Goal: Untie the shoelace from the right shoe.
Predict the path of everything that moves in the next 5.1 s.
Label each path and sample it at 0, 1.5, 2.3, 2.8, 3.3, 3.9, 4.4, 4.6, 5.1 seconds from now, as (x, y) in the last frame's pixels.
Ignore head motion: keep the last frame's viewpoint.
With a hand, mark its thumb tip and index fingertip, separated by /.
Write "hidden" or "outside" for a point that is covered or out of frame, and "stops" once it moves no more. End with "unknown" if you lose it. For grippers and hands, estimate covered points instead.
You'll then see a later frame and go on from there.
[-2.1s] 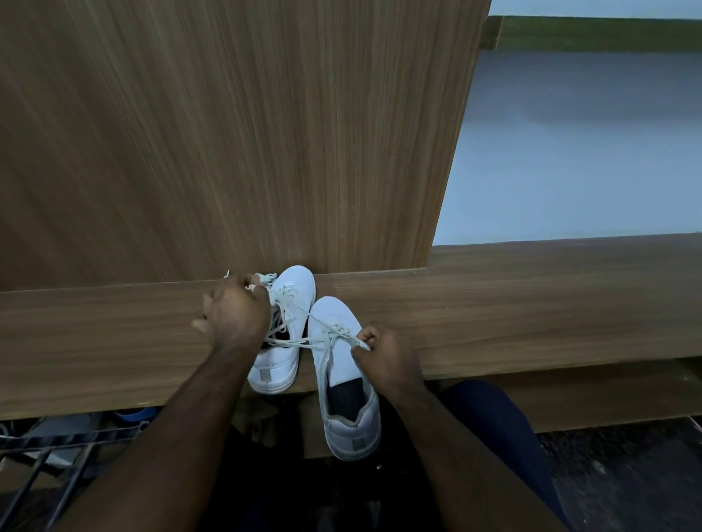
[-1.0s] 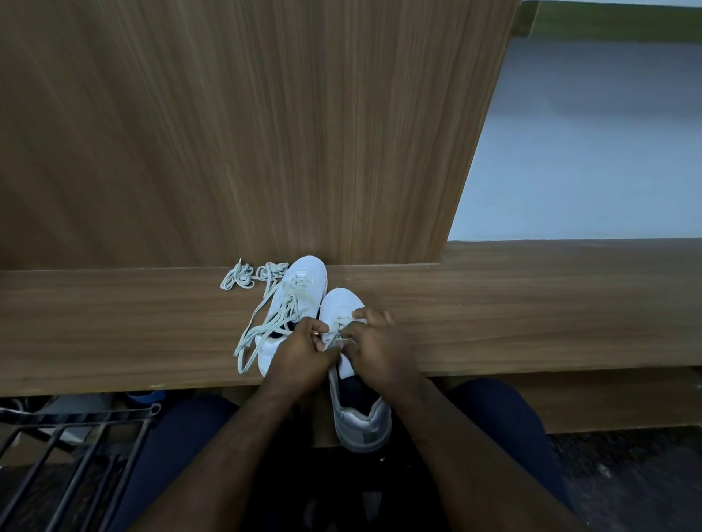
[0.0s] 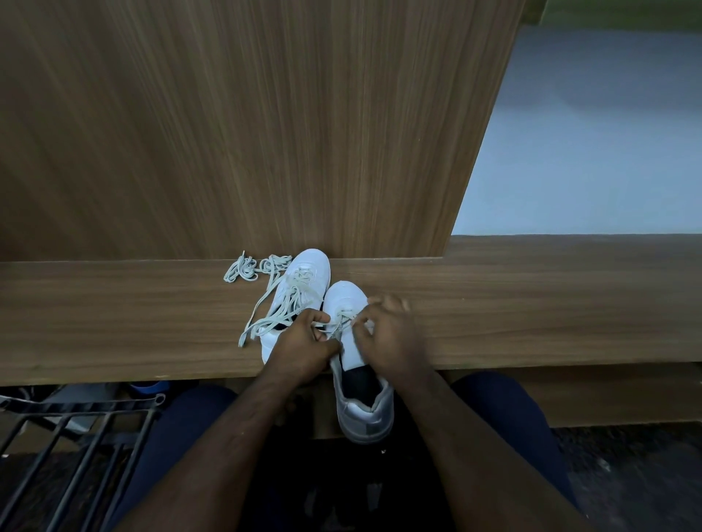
white sneaker: (356, 363) (357, 363) (358, 379) stops
white shoelace: (342, 325) (364, 316) (357, 336) (365, 338) (362, 335) (364, 337) (363, 336) (352, 330) (349, 330)
left hand: (337, 342)/(330, 320) (337, 344)/(333, 320) (334, 368)/(333, 349) (351, 338)/(363, 328) (355, 337)/(355, 324) (347, 330)/(347, 331) (347, 331)/(348, 331) (318, 308)/(321, 309) (317, 303)/(316, 292)
right hand: (362, 323)/(362, 325) (398, 298)/(402, 293) (385, 353)/(380, 352) (376, 349)/(376, 349) stops

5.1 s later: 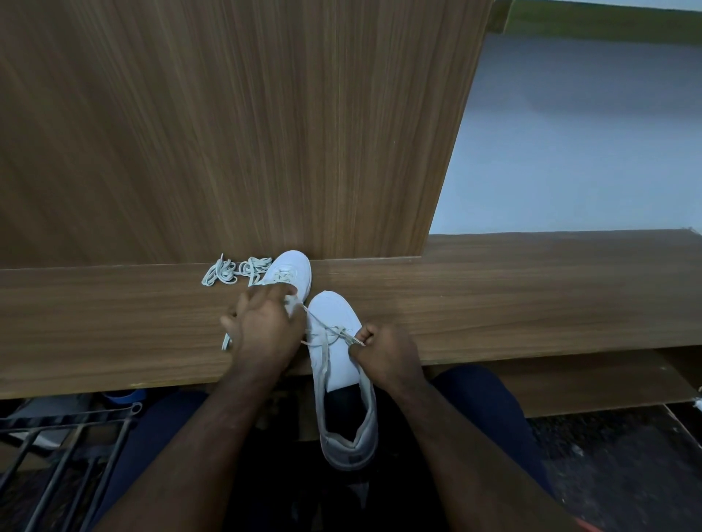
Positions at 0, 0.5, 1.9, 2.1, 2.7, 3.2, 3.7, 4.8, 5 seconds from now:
left hand: (297, 304)/(295, 293) (307, 313)/(304, 304) (291, 303)/(290, 294) (331, 330)/(314, 306) (319, 348)/(312, 325) (318, 349)/(315, 324) (321, 349)/(316, 322) stops
right hand: (357, 349)/(357, 348) (358, 349)/(355, 347) (357, 349)/(357, 349) (352, 346)/(350, 335) (339, 334)/(339, 334) (362, 315)/(357, 317) (365, 315)/(366, 316) (342, 328)/(343, 302) (348, 329)/(346, 332)

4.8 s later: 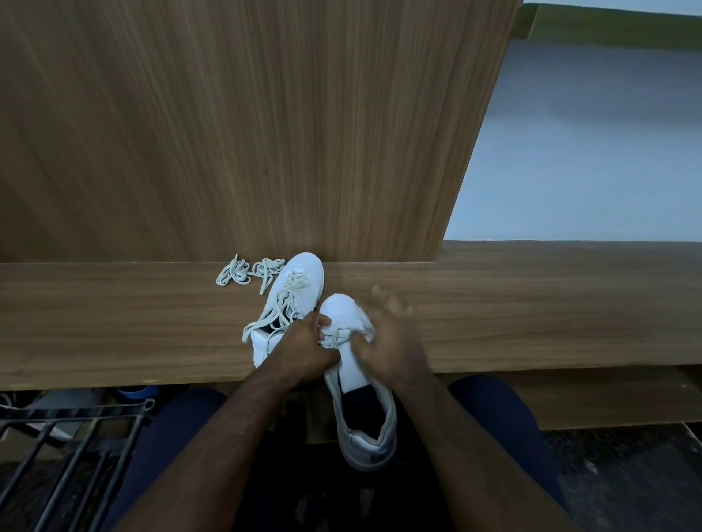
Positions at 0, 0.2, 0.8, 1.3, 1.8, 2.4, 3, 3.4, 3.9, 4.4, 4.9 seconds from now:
white shoelace: (340, 337) (339, 336) (365, 326) (371, 334) (360, 330) (382, 317) (378, 325) (375, 337) (371, 333) (374, 329) (370, 334)
right hand: (355, 333)/(356, 306) (361, 333)/(358, 336) (399, 308)/(396, 302) (395, 312)/(405, 292) (387, 326)/(376, 330) (415, 306)/(407, 302) (388, 321)/(378, 301) (382, 327)/(374, 318) (376, 331)/(367, 312) (372, 333)/(361, 320) (368, 337)/(358, 312)

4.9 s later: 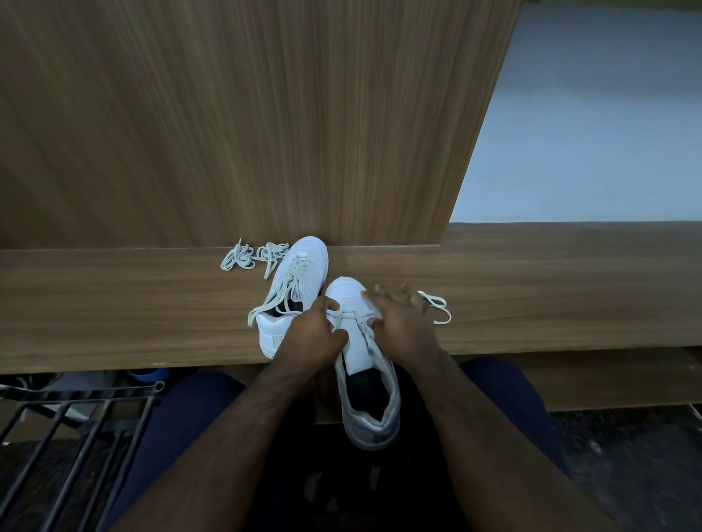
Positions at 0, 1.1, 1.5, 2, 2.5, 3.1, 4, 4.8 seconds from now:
white sneaker: (361, 364) (354, 320) stops
white shoelace: (375, 317) (362, 292) (372, 337) (374, 292) (365, 317) (364, 311) (368, 296) (363, 291)
left hand: (339, 331)/(338, 307) (344, 287)/(349, 299) (368, 337)/(370, 349) (361, 300)/(370, 311) (350, 292)/(353, 305) (347, 292)/(351, 306) (351, 293)/(356, 301) (360, 291)/(376, 296)
right hand: (373, 319)/(363, 295) (370, 290)/(366, 290) (373, 324)/(365, 333) (373, 269)/(366, 273) (360, 311)/(343, 318) (354, 285)/(338, 298) (367, 290)/(369, 311) (362, 285)/(356, 295)

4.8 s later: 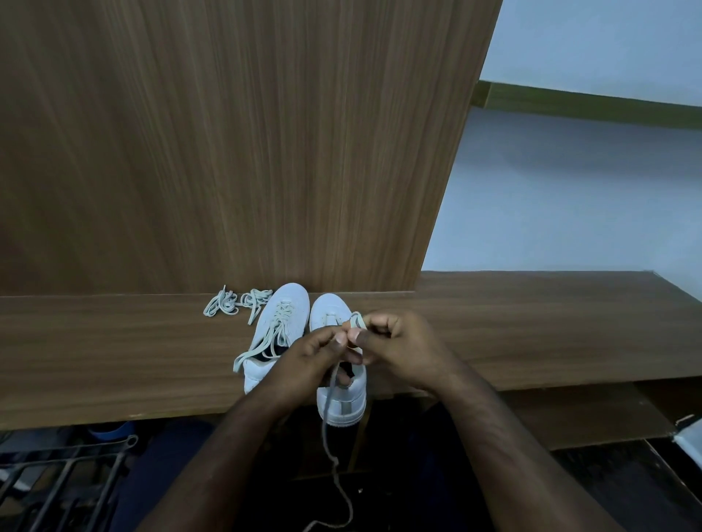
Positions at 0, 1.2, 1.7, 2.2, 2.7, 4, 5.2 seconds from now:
white shoelace: (351, 335) (368, 322) (355, 356) (359, 321) (353, 309) (378, 272) (380, 347)
left hand: (348, 335)/(362, 339) (343, 345)/(342, 355) (352, 360)/(355, 366) (348, 343)/(356, 357) (351, 340)/(357, 354) (385, 345)/(392, 364) (355, 321)/(372, 338)
right hand: (351, 329)/(345, 339) (370, 303)/(360, 298) (363, 335)/(356, 349) (364, 291)/(348, 297) (360, 286)/(342, 290) (384, 264)/(362, 269) (363, 307)/(354, 330)

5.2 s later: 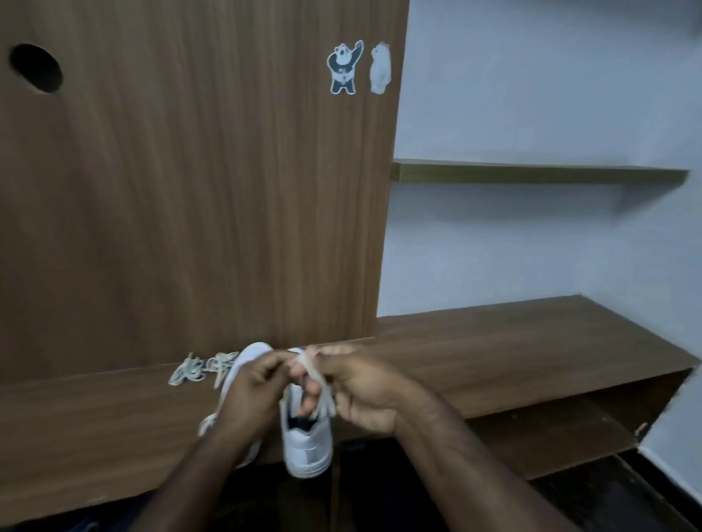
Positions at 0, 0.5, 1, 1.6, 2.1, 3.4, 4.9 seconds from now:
white shoelace: (320, 384) (323, 361) (316, 366) (314, 376) (319, 363) (458, 400) outside
left hand: (301, 366)/(313, 378) (284, 338)/(295, 330) (300, 342)/(323, 331) (303, 360)/(313, 369) (301, 357)/(312, 363) (440, 401)/(446, 394) outside
right hand: (302, 351)/(294, 371) (315, 340)/(303, 356) (312, 351)/(303, 367) (313, 352)/(297, 367) (308, 361)/(303, 333) (469, 381)/(458, 365) outside

